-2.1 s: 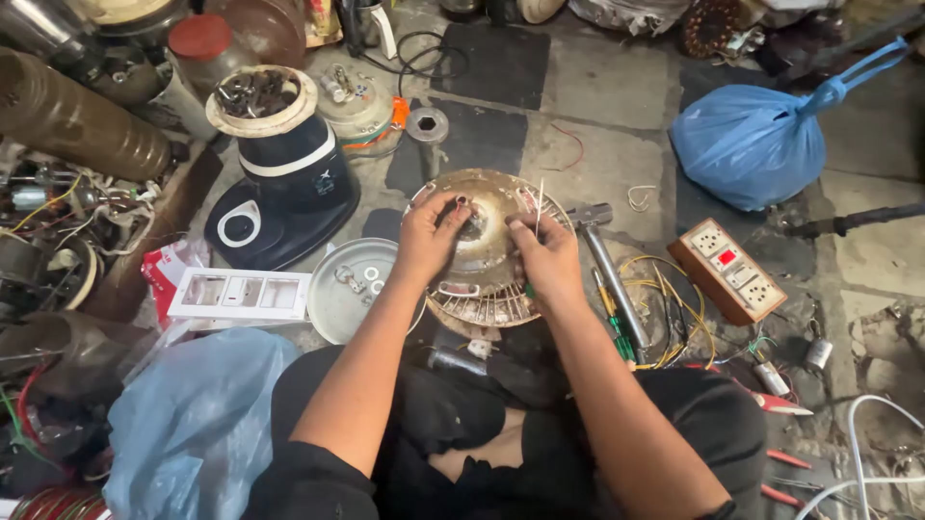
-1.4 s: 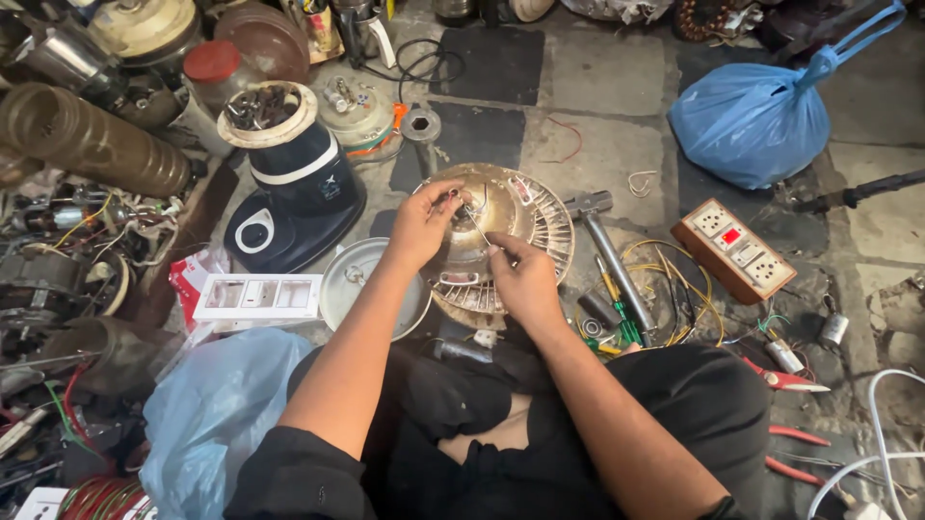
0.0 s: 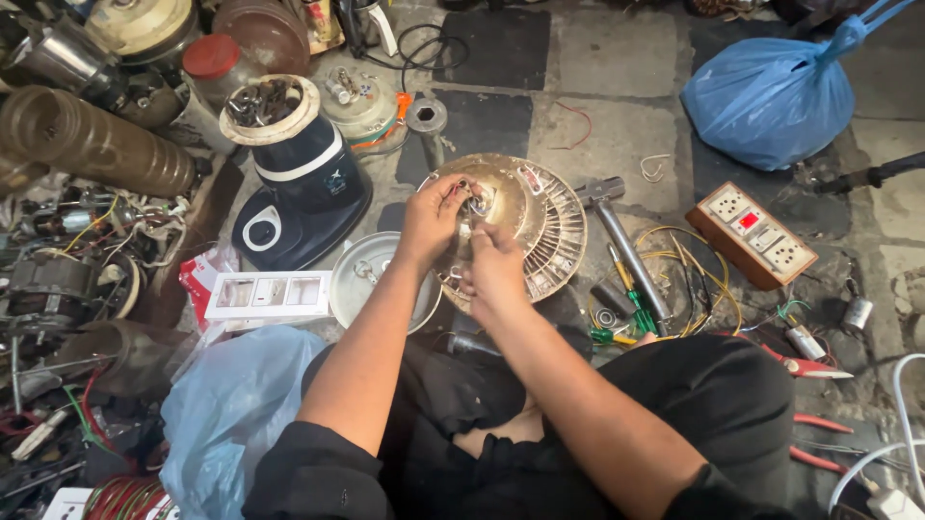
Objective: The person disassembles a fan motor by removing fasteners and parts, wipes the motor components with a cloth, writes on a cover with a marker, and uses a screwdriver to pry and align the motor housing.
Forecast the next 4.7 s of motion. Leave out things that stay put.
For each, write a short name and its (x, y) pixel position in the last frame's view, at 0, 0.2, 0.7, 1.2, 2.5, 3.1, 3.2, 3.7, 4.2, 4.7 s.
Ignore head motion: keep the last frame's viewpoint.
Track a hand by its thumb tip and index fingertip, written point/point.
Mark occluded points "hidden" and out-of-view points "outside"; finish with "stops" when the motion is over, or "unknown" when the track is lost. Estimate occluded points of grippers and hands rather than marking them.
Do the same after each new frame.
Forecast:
green-handled pliers: (473, 224) (469, 250) (482, 265) (471, 257) (493, 213) (497, 211) (497, 209) hidden hidden hidden
thin white tie strip: (487, 199) (487, 198) (491, 195) (490, 191) (505, 185) (503, 187) (503, 184) (497, 166) (496, 169) (529, 163)
left hand: (464, 190)/(470, 181) (464, 194)/(470, 184) (469, 195)/(468, 184) (472, 192)/(467, 180) (481, 174)/(477, 169) (488, 186)/(476, 182) (491, 190)/(481, 179) (488, 188)/(481, 175) (488, 198)/(485, 172) (492, 197)/(487, 180)
right hand: (477, 231)/(472, 225) (478, 233)/(472, 232) (481, 238)/(466, 242) (478, 230)/(473, 233) (495, 212)/(490, 230) (496, 205)/(493, 218) (497, 204)/(498, 221) (501, 195)/(503, 183) (502, 198)/(512, 191) (519, 179)/(533, 183)

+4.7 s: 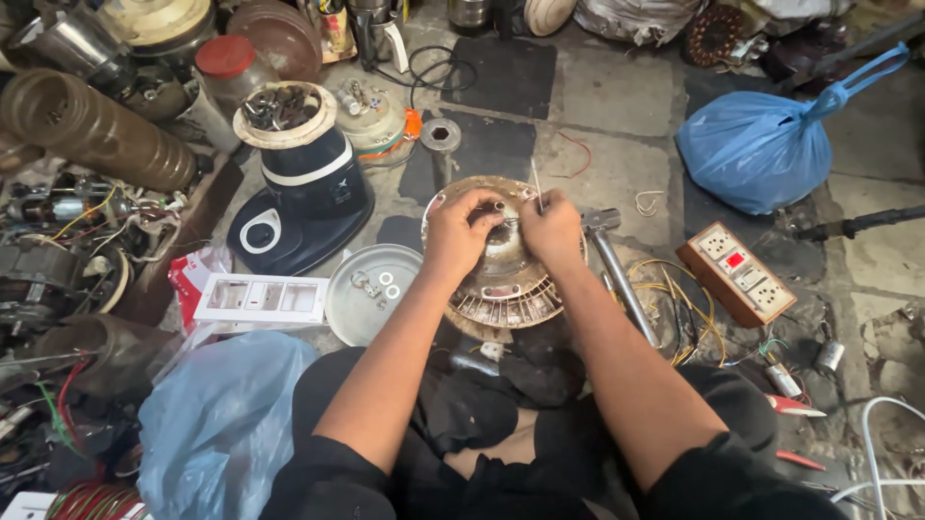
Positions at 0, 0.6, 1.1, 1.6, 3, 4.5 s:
round ceiling fan motor: (503, 250) (503, 250) (492, 258) (483, 254) stops
thin white tie strip: (536, 185) (589, 252) (580, 252) (584, 265) hidden hidden
white terminal block with ring bracket: (367, 286) (367, 286) (367, 286) hidden (350, 287) (425, 323)
left hand: (501, 216)/(497, 199) (501, 215)/(498, 196) (503, 221)/(498, 205) (367, 252)/(361, 247) (334, 296)/(343, 278) (435, 317)/(418, 307)
right hand: (526, 200)/(539, 204) (568, 270)/(565, 261) (557, 278)/(562, 261) (567, 286)/(574, 275) (550, 296)/(561, 288) (449, 325)/(442, 310)

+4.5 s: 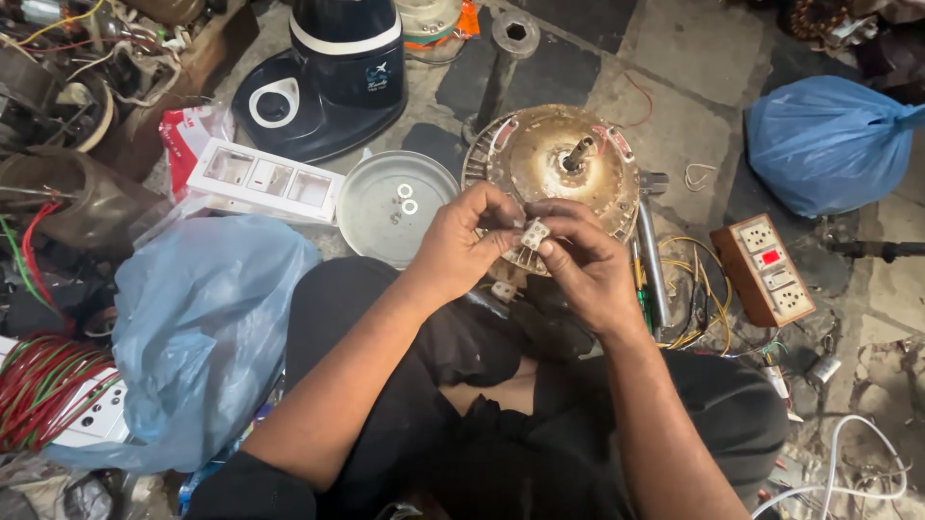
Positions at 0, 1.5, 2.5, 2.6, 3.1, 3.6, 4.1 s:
white terminal block with ring bracket: (529, 235) (687, 202) stops
left hand: (527, 234)/(513, 218) (389, 182)/(388, 176) (394, 184)/(396, 187) (386, 175)/(394, 181) (402, 195)/(398, 193) (396, 178)/(398, 173) (440, 204)/(429, 196)
right hand: (539, 245)/(536, 228) (694, 218)/(688, 212) (691, 215)/(688, 211) (690, 214)/(687, 209) (689, 219)/(687, 212) stops

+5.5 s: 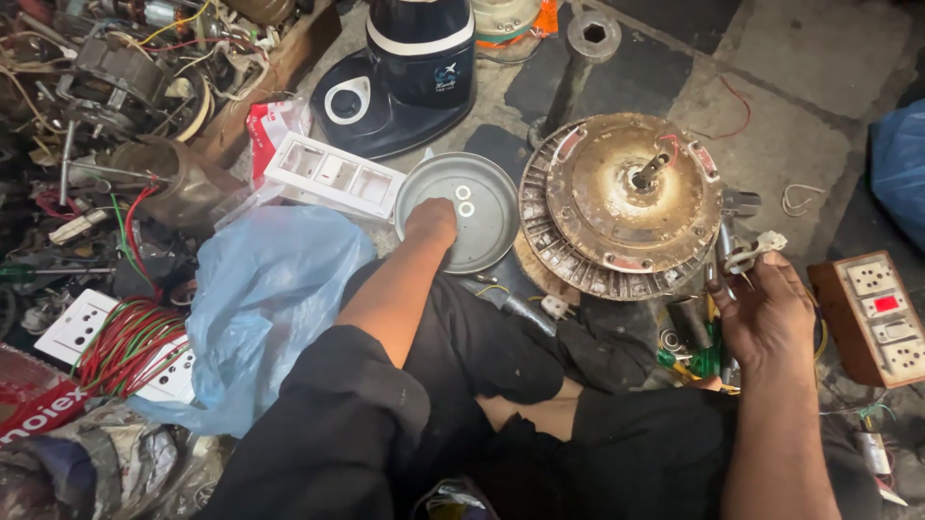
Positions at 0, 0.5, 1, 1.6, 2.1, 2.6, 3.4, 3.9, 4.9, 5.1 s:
white terminal block with ring bracket: (756, 251) (755, 250) (753, 247) (752, 245) (747, 244) (748, 247) (747, 248) (788, 282) (721, 275) (722, 275)
left hand: (447, 227)/(448, 219) (459, 225)/(452, 213) (464, 206)/(453, 183) (465, 211)/(452, 184) (464, 214)/(459, 190) (470, 213)/(461, 197) (334, 245)/(332, 234) (371, 206)/(372, 186) (456, 213)/(458, 208) (456, 213)/(458, 208)
right hand: (767, 259)/(764, 253) (765, 258)/(762, 249) (764, 255)/(760, 249) (765, 252)/(757, 244) (757, 252)/(751, 244) (758, 260)/(755, 254) (754, 256)/(747, 253) (802, 290)/(802, 287) (733, 279)/(734, 279) (733, 278)/(733, 279)

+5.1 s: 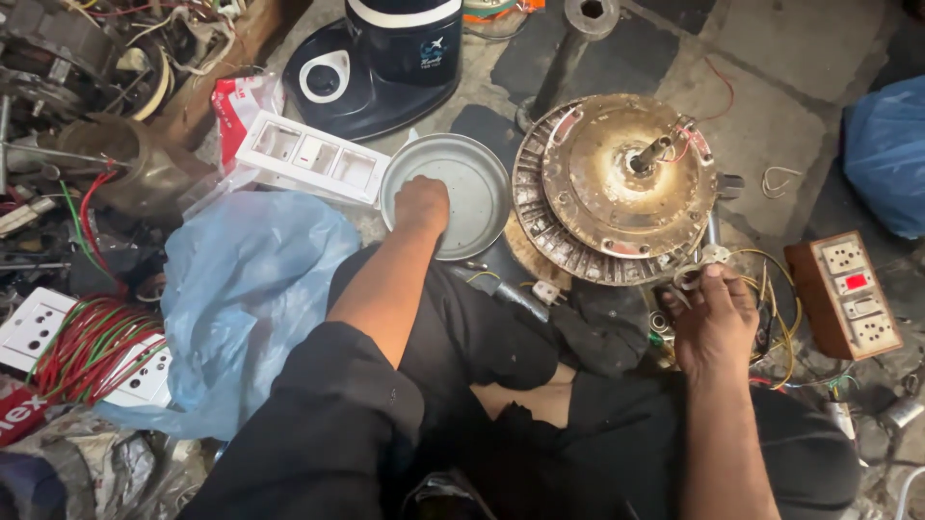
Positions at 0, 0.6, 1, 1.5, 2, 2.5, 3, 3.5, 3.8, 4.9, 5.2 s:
white terminal block with ring bracket: (702, 266) (702, 264) (711, 255) (731, 261) (727, 255) (719, 275) (698, 279) (736, 291) (762, 312) (599, 59) (639, 19)
bunch of small screws: hidden hidden (464, 188) (501, 205) (514, 212) hidden hidden hidden hidden hidden hidden
dark wiping cloth: (598, 329) (598, 329) (598, 329) (598, 329) (598, 329) (598, 329) (598, 329) (598, 329) (598, 329) (598, 329) (630, 335)
left hand: (433, 202)/(435, 198) (457, 177)/(450, 173) (460, 182)/(474, 164) (467, 169)/(522, 168) (515, 198)/(529, 172) (364, 183)/(371, 181) (383, 236)/(380, 235) (383, 248)/(373, 254) (360, 192)/(362, 219) (628, 44)/(609, 36) outside
right hand: (713, 269)/(713, 270) (718, 274)/(718, 274) (735, 277)/(734, 275) (768, 293)/(764, 292) (761, 292)/(758, 289) (747, 297)/(739, 291) (713, 291)/(709, 284) (764, 307)/(747, 309) (794, 329)/(780, 327) (661, 314)/(698, 288) (639, 320)/(671, 309)

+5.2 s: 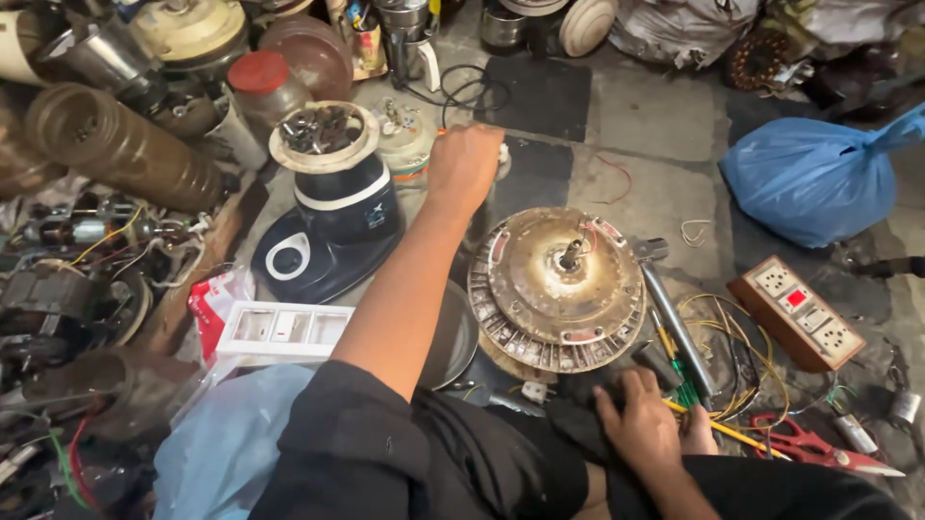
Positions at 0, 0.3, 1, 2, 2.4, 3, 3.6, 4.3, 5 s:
round ceiling fan motor: (558, 289) (558, 289) (558, 289) (529, 281) (530, 286) (518, 284) (526, 285) stops
white terminal block with ring bracket: (502, 155) (497, 154) (468, 153) stops
dark wiping cloth: (590, 409) (589, 411) (624, 401) (535, 301) (533, 297) (601, 307) (569, 430) stops
left hand: (486, 142)/(489, 141) (485, 158)/(492, 142) (435, 309)/(418, 300) (478, 250)/(481, 237) (480, 252)/(476, 245) (478, 258)/(473, 252) (480, 257)/(475, 252) (482, 260)/(476, 257) (483, 259)/(477, 260)
right hand: (594, 391)/(617, 371) (577, 413)/(609, 364) (661, 358)/(651, 388) (532, 332)/(516, 293) (544, 330)/(532, 298) (596, 245)/(593, 224) (597, 331)/(617, 310) (537, 255)/(565, 246) (549, 257)/(553, 242)

